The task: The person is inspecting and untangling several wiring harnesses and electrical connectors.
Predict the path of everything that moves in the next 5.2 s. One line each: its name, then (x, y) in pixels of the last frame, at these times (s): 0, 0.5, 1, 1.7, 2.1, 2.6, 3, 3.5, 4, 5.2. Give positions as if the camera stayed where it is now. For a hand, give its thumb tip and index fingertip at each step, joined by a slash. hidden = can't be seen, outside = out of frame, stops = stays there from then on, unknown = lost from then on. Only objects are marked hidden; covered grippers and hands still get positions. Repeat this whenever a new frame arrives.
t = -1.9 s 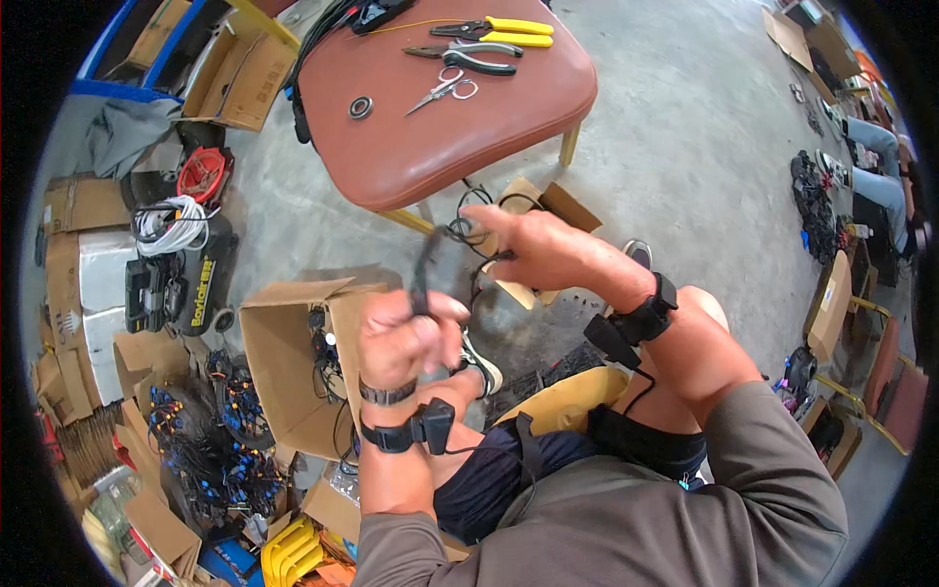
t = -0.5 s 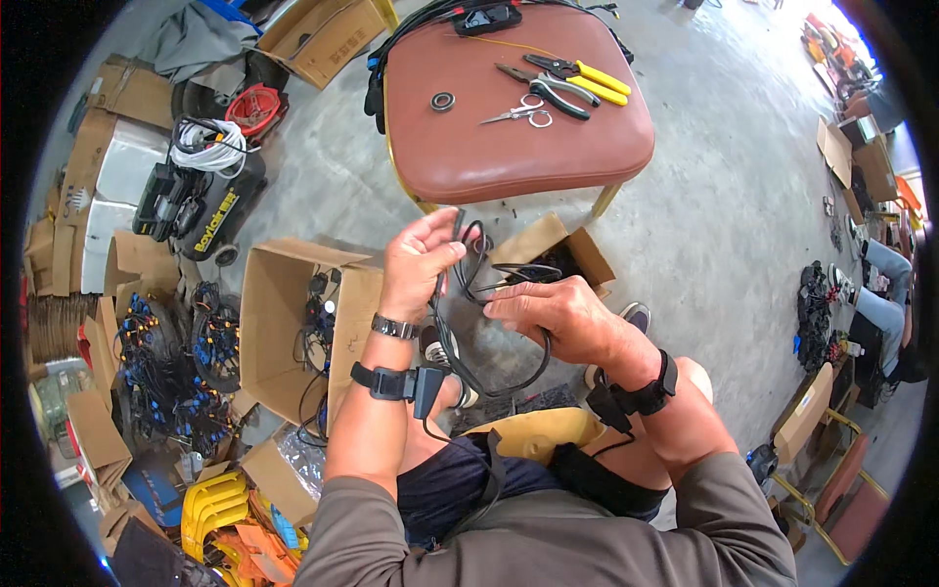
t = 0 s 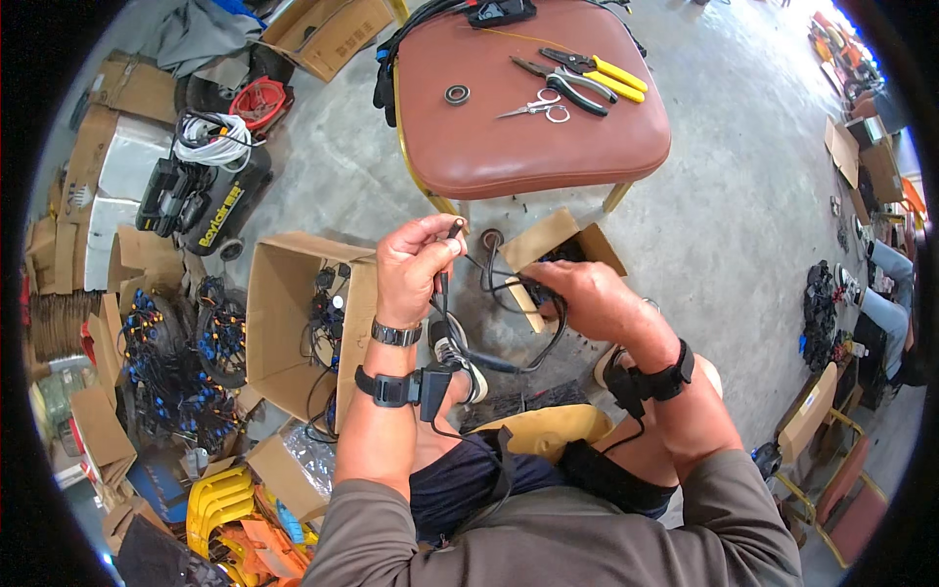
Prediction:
black wiring harness with connectors: (496, 301) (532, 272) (531, 273) (545, 254) (537, 266) (532, 279) (535, 289) (535, 281) (522, 279) (519, 268)
left hand: (452, 241)/(458, 221) (480, 258)/(479, 237) (528, 261)/(522, 245) (528, 236)/(531, 221) (521, 245)/(521, 229) (518, 262)/(515, 252) (522, 274)/(520, 266) (510, 248)/(508, 241) (507, 243)/(508, 231) (505, 255)/(503, 235)
right hand: (549, 304)/(530, 269) (598, 210)/(588, 203) (550, 244)/(537, 229) (552, 231)/(534, 224) (546, 243)/(532, 234) (550, 257)/(542, 245) (552, 268)/(544, 260) (554, 248)/(546, 241) (511, 295)/(518, 288) (528, 265)/(530, 266)

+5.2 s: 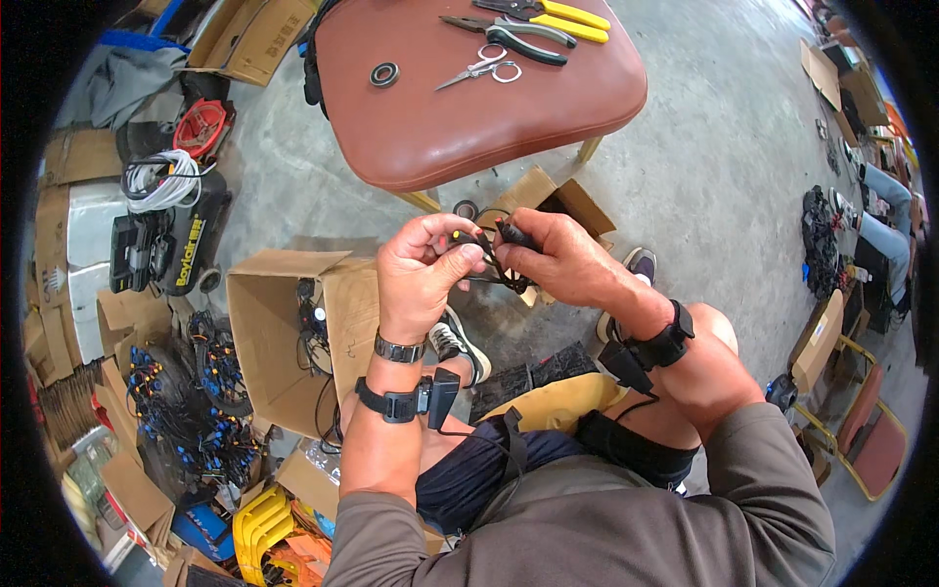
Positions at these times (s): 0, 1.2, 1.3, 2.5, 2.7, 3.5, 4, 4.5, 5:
left hand: (474, 248)/(467, 225) (482, 252)/(466, 209) (482, 252)/(465, 209) (468, 248)/(463, 213) (470, 239)/(462, 210) (491, 246)/(485, 227) (495, 248)/(489, 232) (487, 244)/(485, 230) (498, 243)/(503, 232)
right hand: (502, 252)/(505, 251) (501, 259)/(508, 252) (501, 261)/(507, 253) (498, 254)/(500, 257) (499, 247)/(506, 250) (496, 262)/(508, 254) (499, 272)/(512, 255) (497, 274)/(508, 260) (505, 278)/(504, 259)

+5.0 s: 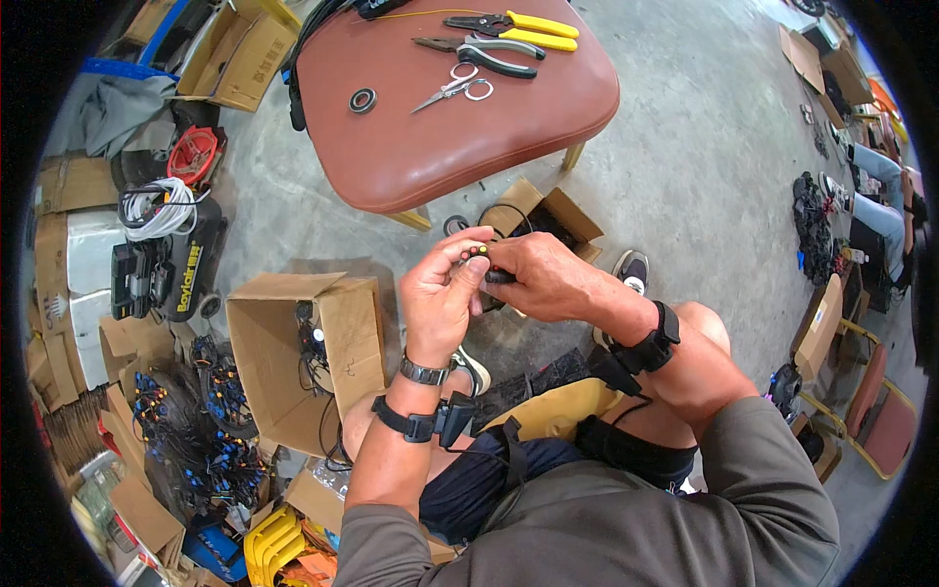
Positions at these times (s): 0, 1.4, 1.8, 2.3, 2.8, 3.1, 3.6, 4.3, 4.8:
black wiring harness with connectors: (486, 267) (474, 269) (468, 267) (478, 268) (487, 274) (489, 275) (501, 284) (511, 275) (510, 272)
left hand: (482, 257)/(486, 247) (447, 251)/(448, 237) (453, 251)/(452, 238) (466, 257)/(465, 241) (476, 260)/(475, 249) (484, 264)/(482, 253) (501, 276)/(482, 222) (509, 290)/(491, 240) (503, 272)/(506, 264)
right hand: (491, 291)/(490, 273) (493, 252)/(469, 247) (483, 266)/(467, 246) (484, 267)/(480, 254) (491, 267)/(486, 252) (495, 269)/(485, 247) (484, 284)/(482, 259) (487, 253)/(503, 246) (489, 241)/(501, 234)

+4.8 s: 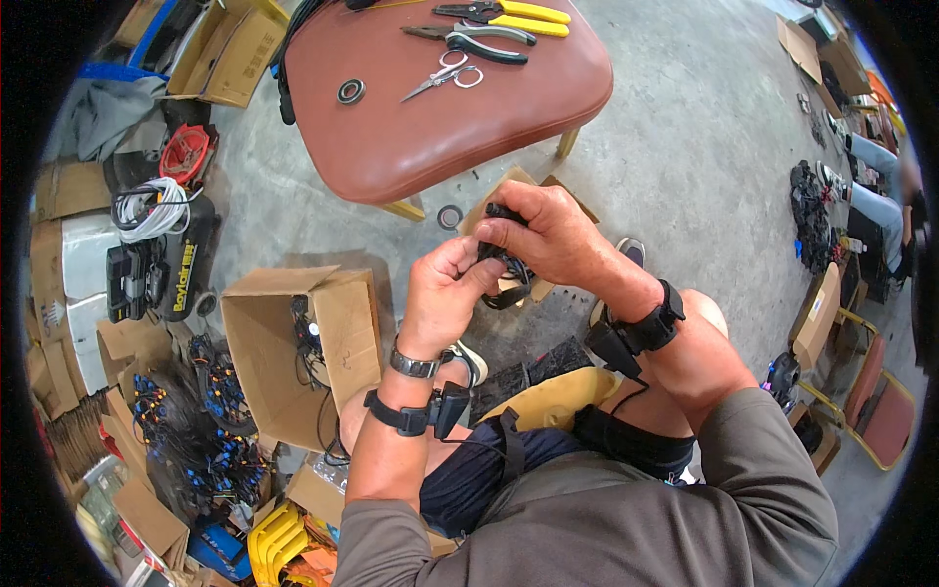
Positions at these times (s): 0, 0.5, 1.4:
black wiring harness with connectors: (503, 261) (508, 257) (471, 239)
left hand: (497, 261)/(500, 253) (494, 257)/(506, 265) (432, 224)/(447, 227)
right hand: (481, 230)/(493, 223) (485, 230)/(498, 220) (504, 206)/(491, 195)

